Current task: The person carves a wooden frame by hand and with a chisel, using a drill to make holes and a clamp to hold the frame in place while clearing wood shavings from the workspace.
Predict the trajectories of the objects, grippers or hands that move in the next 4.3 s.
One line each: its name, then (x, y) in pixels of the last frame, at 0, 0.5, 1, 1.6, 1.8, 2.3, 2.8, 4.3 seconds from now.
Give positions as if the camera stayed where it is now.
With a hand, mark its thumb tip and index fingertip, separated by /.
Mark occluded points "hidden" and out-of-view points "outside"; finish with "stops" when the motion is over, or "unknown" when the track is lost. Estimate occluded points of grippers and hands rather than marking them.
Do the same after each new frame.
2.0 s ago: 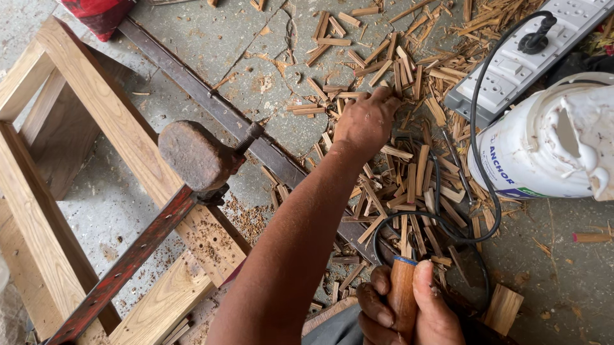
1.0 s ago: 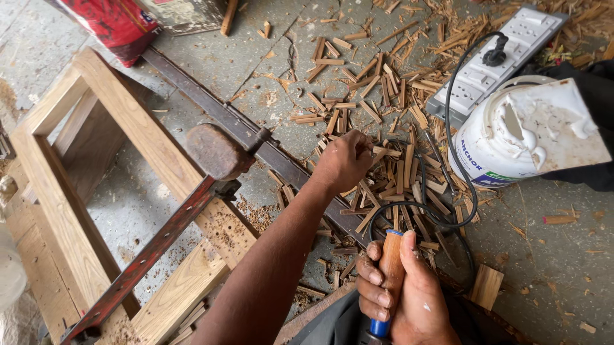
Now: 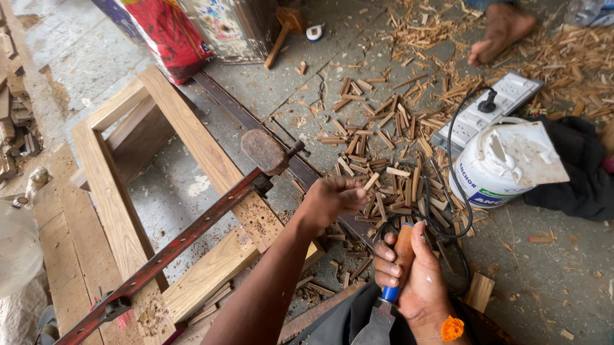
wide chisel with wooden handle and blue collar: (390, 291) (400, 294) (395, 292) (260, 311) (240, 325) (228, 311) (163, 316) (165, 309)
small wooden peg: (370, 182) (241, 295) (207, 303) (217, 301) (219, 296) (218, 296) (221, 301) (225, 297)
left hand: (363, 189)/(362, 197) (239, 300)/(239, 290) (208, 311)/(209, 301) (218, 307)/(214, 301) (219, 305)/(216, 292) (218, 302)/(218, 292) (218, 301)/(218, 298) (222, 298)/(221, 294)
right hand: (424, 223)/(393, 241) (430, 230)/(400, 249) (436, 253)/(407, 256) (258, 290)/(270, 282) (230, 310)/(251, 291) (209, 285)/(237, 278) (136, 282)/(160, 274) (144, 274)/(158, 272)

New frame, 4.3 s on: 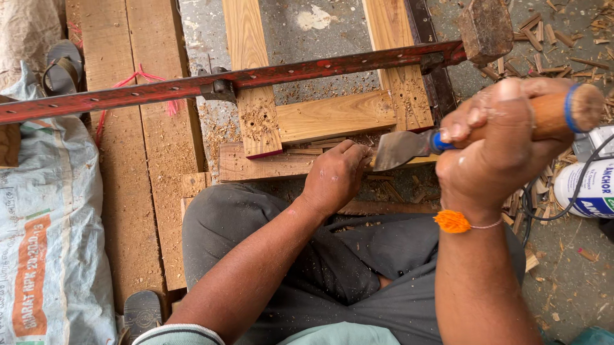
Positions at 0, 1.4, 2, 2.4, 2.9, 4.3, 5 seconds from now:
wide chisel with wooden handle and blue collar: (443, 141) (409, 155) (441, 152) (415, 149) (400, 147) (408, 157) (399, 156)
small wooden peg: (369, 159) (369, 163) (356, 155) (364, 159) (365, 160) (369, 167) (364, 161)
left hand: (366, 158)/(364, 153) (364, 170)/(369, 161) (356, 156)/(356, 149) (359, 162)/(362, 155) (358, 172)/(369, 156) (360, 164)/(363, 151) (358, 166)/(362, 154)
right hand: (512, 93)/(523, 102) (450, 107)/(456, 119) (493, 110)/(493, 119) (471, 103)/(480, 113) (450, 115)/(459, 122) (448, 121)/(460, 130) (436, 117)/(454, 118)

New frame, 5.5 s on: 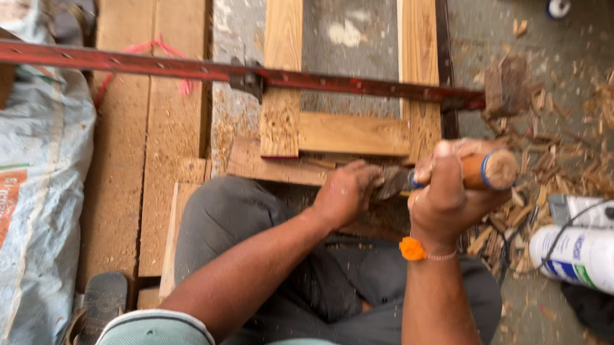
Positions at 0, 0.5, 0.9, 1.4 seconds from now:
wide chisel with wooden handle and blue collar: (418, 179) (432, 177) (419, 168) (601, 305)
small wooden peg: (377, 182) (377, 173) (375, 168) (356, 162)
left hand: (377, 174)/(379, 166) (373, 170)/(375, 164) (370, 173)/(374, 164) (359, 160)/(363, 161)
right hand: (458, 142)/(468, 150) (462, 149)/(476, 153) (441, 145)/(451, 153) outside/(602, 225)

